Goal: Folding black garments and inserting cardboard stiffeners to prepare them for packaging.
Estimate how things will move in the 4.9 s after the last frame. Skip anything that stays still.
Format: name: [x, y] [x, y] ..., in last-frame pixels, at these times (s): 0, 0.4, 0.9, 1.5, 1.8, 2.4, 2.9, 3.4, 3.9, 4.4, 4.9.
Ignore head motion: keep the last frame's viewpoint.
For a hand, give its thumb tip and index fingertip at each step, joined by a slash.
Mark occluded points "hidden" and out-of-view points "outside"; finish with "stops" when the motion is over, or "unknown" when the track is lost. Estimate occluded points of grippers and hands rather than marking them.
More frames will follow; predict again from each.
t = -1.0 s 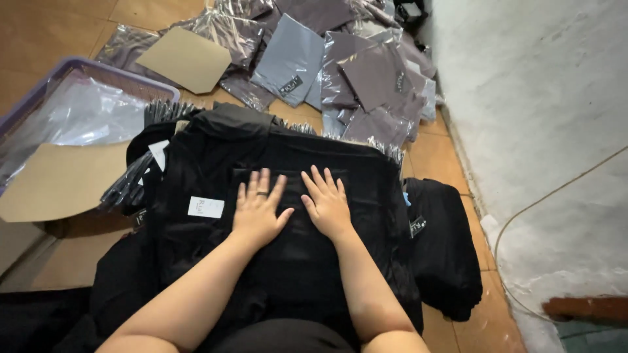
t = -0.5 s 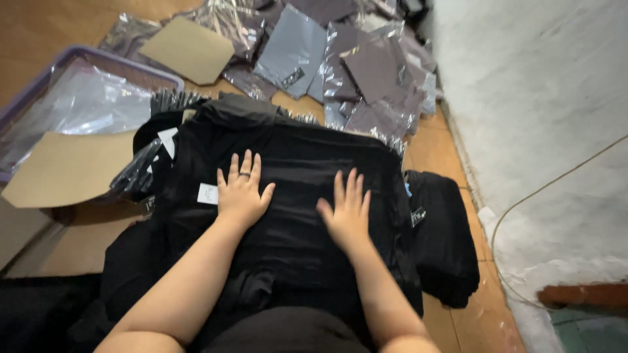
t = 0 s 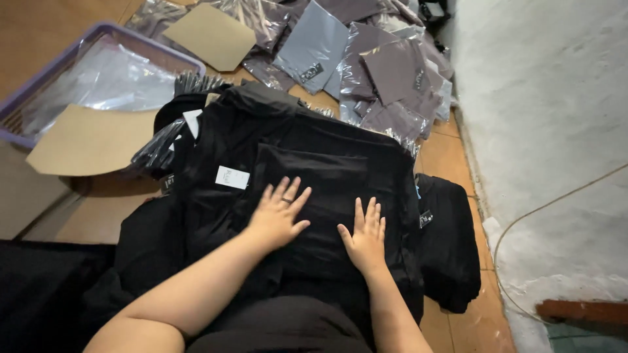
black Rial brand tag with white back: [233, 177] [233, 177] [233, 177] [231, 188] [224, 186] [245, 184] [263, 181] [268, 184] [270, 184] [268, 180] [266, 178]
left hand: [308, 224]/[312, 190] [286, 223]/[277, 186] [270, 207]/[277, 178] [229, 191]/[218, 182] [213, 182]/[208, 174] [247, 171]/[251, 162] [249, 187]/[255, 164] [251, 182]/[244, 164] [273, 199]/[250, 156] [254, 188]/[242, 154] [249, 188]/[236, 155]
right hand: [339, 227]/[358, 200] [350, 225]/[371, 199] [358, 205]/[359, 193] [363, 204]/[359, 196] [361, 209]/[358, 198] [360, 209]/[354, 198] stops

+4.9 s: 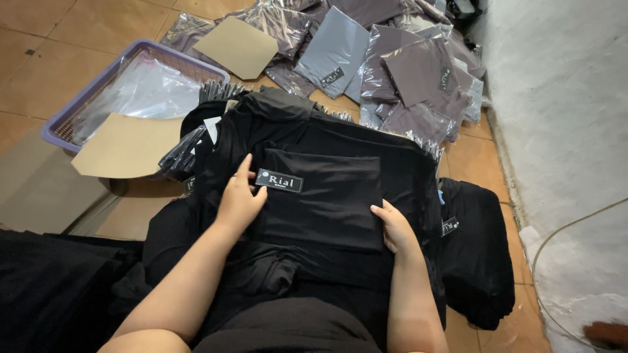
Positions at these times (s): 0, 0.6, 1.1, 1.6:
folded black garment: [320, 200] [319, 202] [298, 197] outside
black Rial brand tag with white back: [279, 180] [280, 181] [251, 181] hidden
left hand: [262, 190]/[250, 158] [272, 182]/[263, 177] [238, 186]/[240, 180] outside
right hand: [371, 208]/[366, 198] [367, 210]/[363, 199] [376, 201]/[360, 192] [362, 211]/[344, 200]

